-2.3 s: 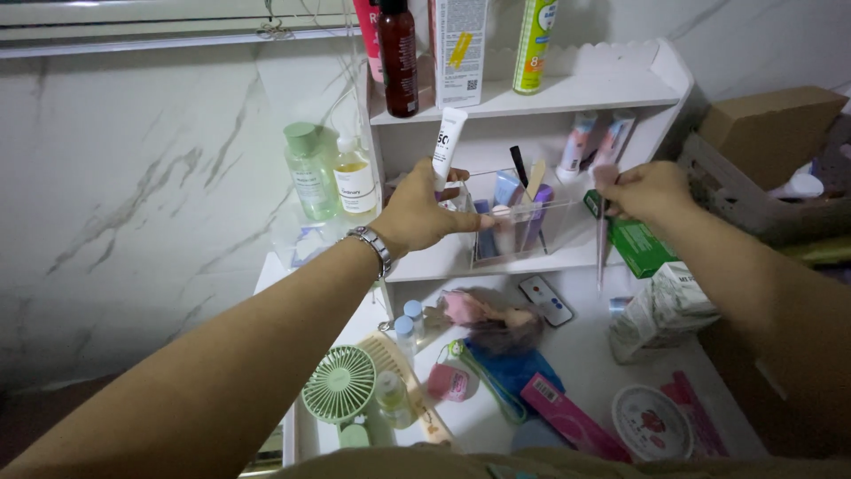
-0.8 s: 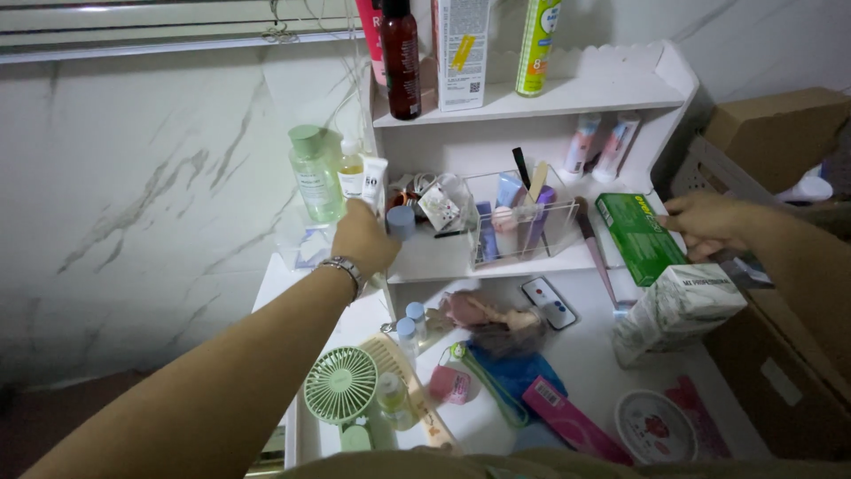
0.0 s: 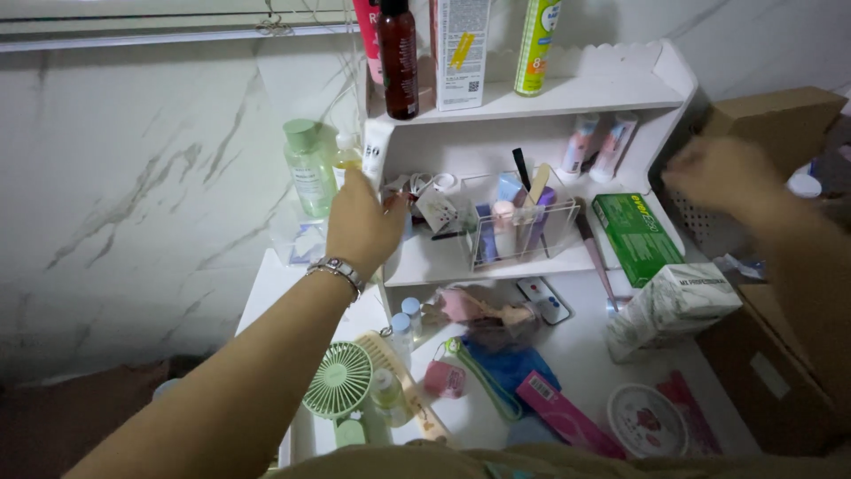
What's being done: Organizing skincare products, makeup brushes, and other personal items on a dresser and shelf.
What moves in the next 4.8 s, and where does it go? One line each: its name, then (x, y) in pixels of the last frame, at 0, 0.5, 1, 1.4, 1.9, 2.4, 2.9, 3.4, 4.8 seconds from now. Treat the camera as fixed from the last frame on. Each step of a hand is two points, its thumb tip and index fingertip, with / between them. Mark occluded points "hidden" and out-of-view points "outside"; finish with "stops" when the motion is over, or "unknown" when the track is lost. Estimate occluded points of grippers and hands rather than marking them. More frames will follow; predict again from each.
white sunscreen tube with purple cap: (374, 160) (448, 148) (448, 146) (448, 146) (447, 146) (453, 148) (450, 151) (448, 151) (456, 106)
large pink makeup brush: (593, 250) (593, 250) (593, 250) (593, 250) (593, 250) (599, 258) (686, 75) (604, 146) (592, 194)
flat wooden stick: (537, 185) (533, 193) (553, 179) (544, 176) (563, 187) (565, 182) (565, 182) (565, 182) (576, 180)
thin black makeup tool: (521, 169) (521, 169) (521, 169) (521, 169) (552, 181) (566, 186) (566, 186) (566, 186) (563, 172)
left hand: (401, 196)/(366, 181) (501, 233)/(447, 177) (497, 235)/(450, 174) (498, 234)/(447, 175) (497, 234)/(447, 177) (500, 235)/(451, 179) (501, 237)/(451, 178) (500, 238)/(446, 178) (473, 138)/(473, 140)
right hand: (667, 180)/(681, 170) (557, 188)/(540, 173) (563, 179)/(565, 158) (566, 152)/(565, 121) (566, 168)/(570, 159) (593, 260)/(611, 262) (654, 82)/(649, 104) (590, 176)/(620, 166) (560, 158)/(574, 155)

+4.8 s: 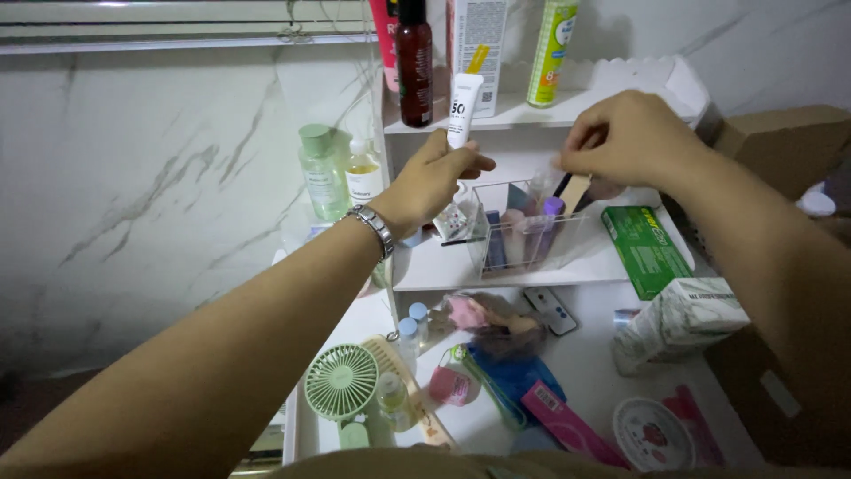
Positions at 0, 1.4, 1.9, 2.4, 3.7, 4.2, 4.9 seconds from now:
white sunscreen tube with purple cap: (460, 117) (542, 140) (513, 187) (520, 185) (499, 177) (484, 188) (484, 188)
left hand: (476, 148)/(475, 150) (507, 299)/(483, 233) (482, 262)/(481, 223) (512, 257)/(475, 229) (490, 226)/(490, 213) (492, 227)/(463, 170) (491, 246)/(471, 194)
right hand: (560, 170)/(574, 167) (560, 120)/(565, 95) (518, 179)/(528, 153) (530, 176)/(539, 162) (506, 177)/(504, 154) (601, 132)/(604, 113) (567, 241)/(552, 193)

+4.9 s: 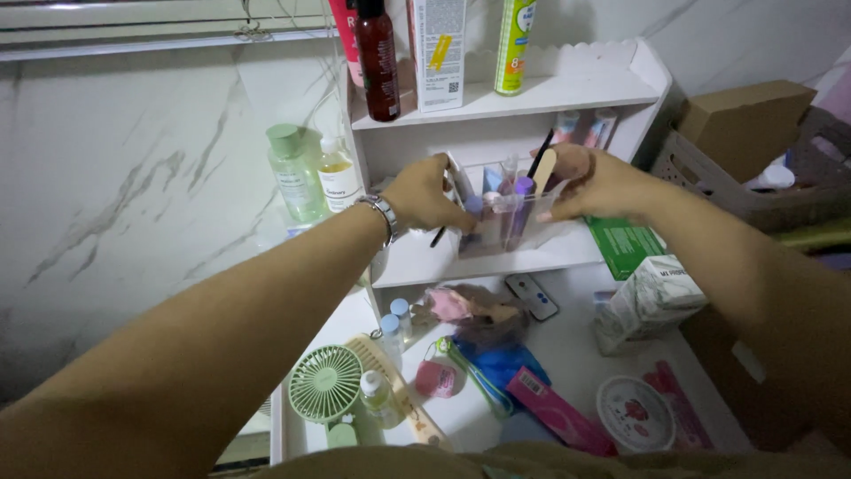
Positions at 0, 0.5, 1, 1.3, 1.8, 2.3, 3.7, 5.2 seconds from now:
clear acrylic organizer: (508, 218) (512, 196) (506, 200) stops
slim pink cosmetic pen: (679, 399) (679, 399) (679, 399) (679, 399) (679, 399) (689, 415) (770, 443) (540, 126)
left hand: (473, 231)/(451, 182) (476, 206)/(457, 147) (417, 219)/(405, 164) (350, 268)/(332, 231) (368, 263)/(352, 245) (514, 275)/(506, 252) (658, 327)/(667, 297) (444, 248)/(457, 180)
right hand: (546, 222)/(530, 176) (550, 186)/(545, 152) (570, 200)/(572, 159) (650, 217)/(649, 183) outside/(726, 471) outside (828, 464)/(843, 470) (567, 74)/(564, 59)

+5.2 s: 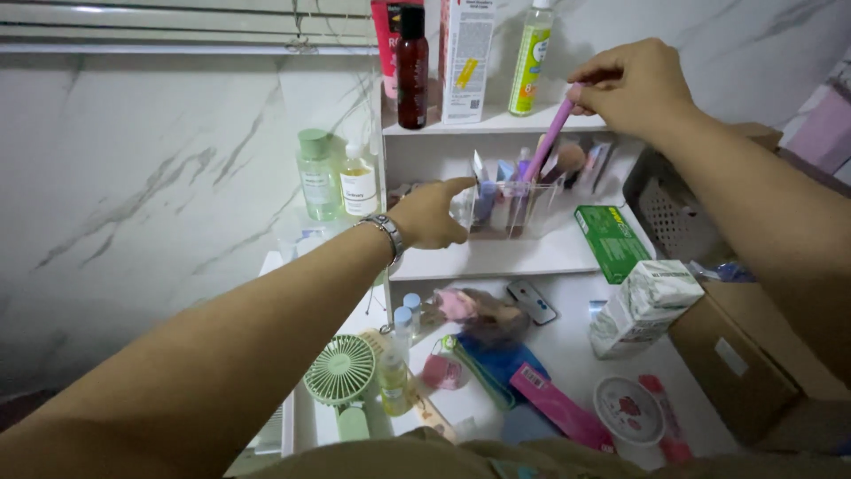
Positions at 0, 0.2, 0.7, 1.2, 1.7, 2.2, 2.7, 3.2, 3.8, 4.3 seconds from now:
slim pink cosmetic pen: (549, 138) (547, 135) (498, 134) (474, 157) (486, 153) (486, 172) stops
white card of colorful stud earrings: (434, 212) (434, 212) (434, 212) (434, 212) (434, 212) (434, 212) (442, 212) (438, 212) (477, 307) (502, 275)
left hand: (461, 239)/(474, 181) (460, 234)/(473, 182) (455, 230)/(482, 176) (448, 232)/(478, 178) (447, 234)/(479, 175) (403, 223)/(386, 190) (429, 186)/(427, 184) (422, 197)/(417, 197) (451, 276)/(449, 281) (396, 271)/(378, 251)
right hand: (576, 94)/(574, 82) (572, 90)/(573, 77) (510, 109)/(509, 96) (472, 138)/(465, 125) (489, 151)/(483, 128) (557, 139)/(561, 111) (591, 204)/(601, 187) (525, 219)/(582, 178) (482, 294)/(478, 302) (513, 267)/(507, 268)

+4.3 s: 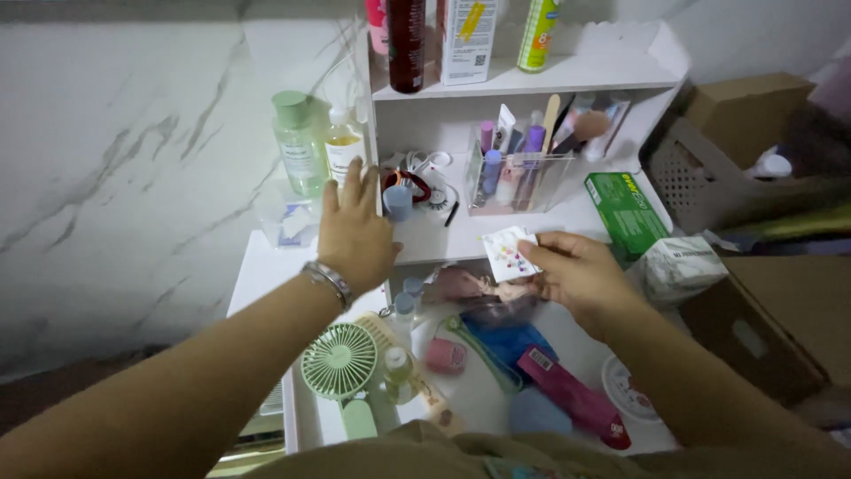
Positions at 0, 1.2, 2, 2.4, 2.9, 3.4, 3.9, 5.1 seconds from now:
white card of colorful stud earrings: (511, 253) (483, 253) (467, 260) (510, 278) (549, 270) (518, 246) (514, 216) (525, 205)
left hand: (397, 255)/(375, 233) (407, 205)/(408, 199) (455, 211)/(466, 193) (505, 231)/(509, 216) (544, 260)/(536, 250) (501, 230)/(488, 235) (497, 202)/(488, 202) (500, 191)/(494, 193)
right hand: (528, 247)/(520, 247) (503, 240)/(495, 238) (476, 234)/(473, 226) (517, 243)/(501, 240) (536, 234)/(527, 236) (525, 195)/(521, 188) (537, 167)/(536, 150) (532, 215)/(538, 200)

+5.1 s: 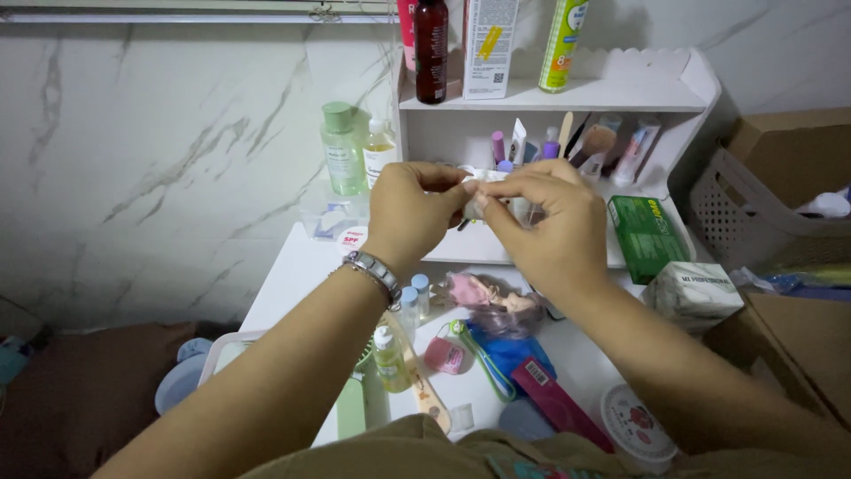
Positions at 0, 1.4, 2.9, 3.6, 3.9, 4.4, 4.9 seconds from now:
white card of colorful stud earrings: (484, 193) (488, 205) (493, 209) (545, 210) (543, 208) (541, 206) (525, 200)
left hand: (472, 183)/(470, 185) (484, 196)/(486, 199) (472, 193)/(471, 206) (449, 171)/(452, 160) (449, 173)/(453, 160) (470, 163)/(470, 159) (507, 215)/(505, 213)
right hand: (485, 201)/(490, 188) (490, 198)/(499, 187) (514, 216)/(511, 215) (563, 215)/(561, 213) (563, 214)/(561, 212) (563, 213)/(576, 212) (524, 233)/(517, 219)

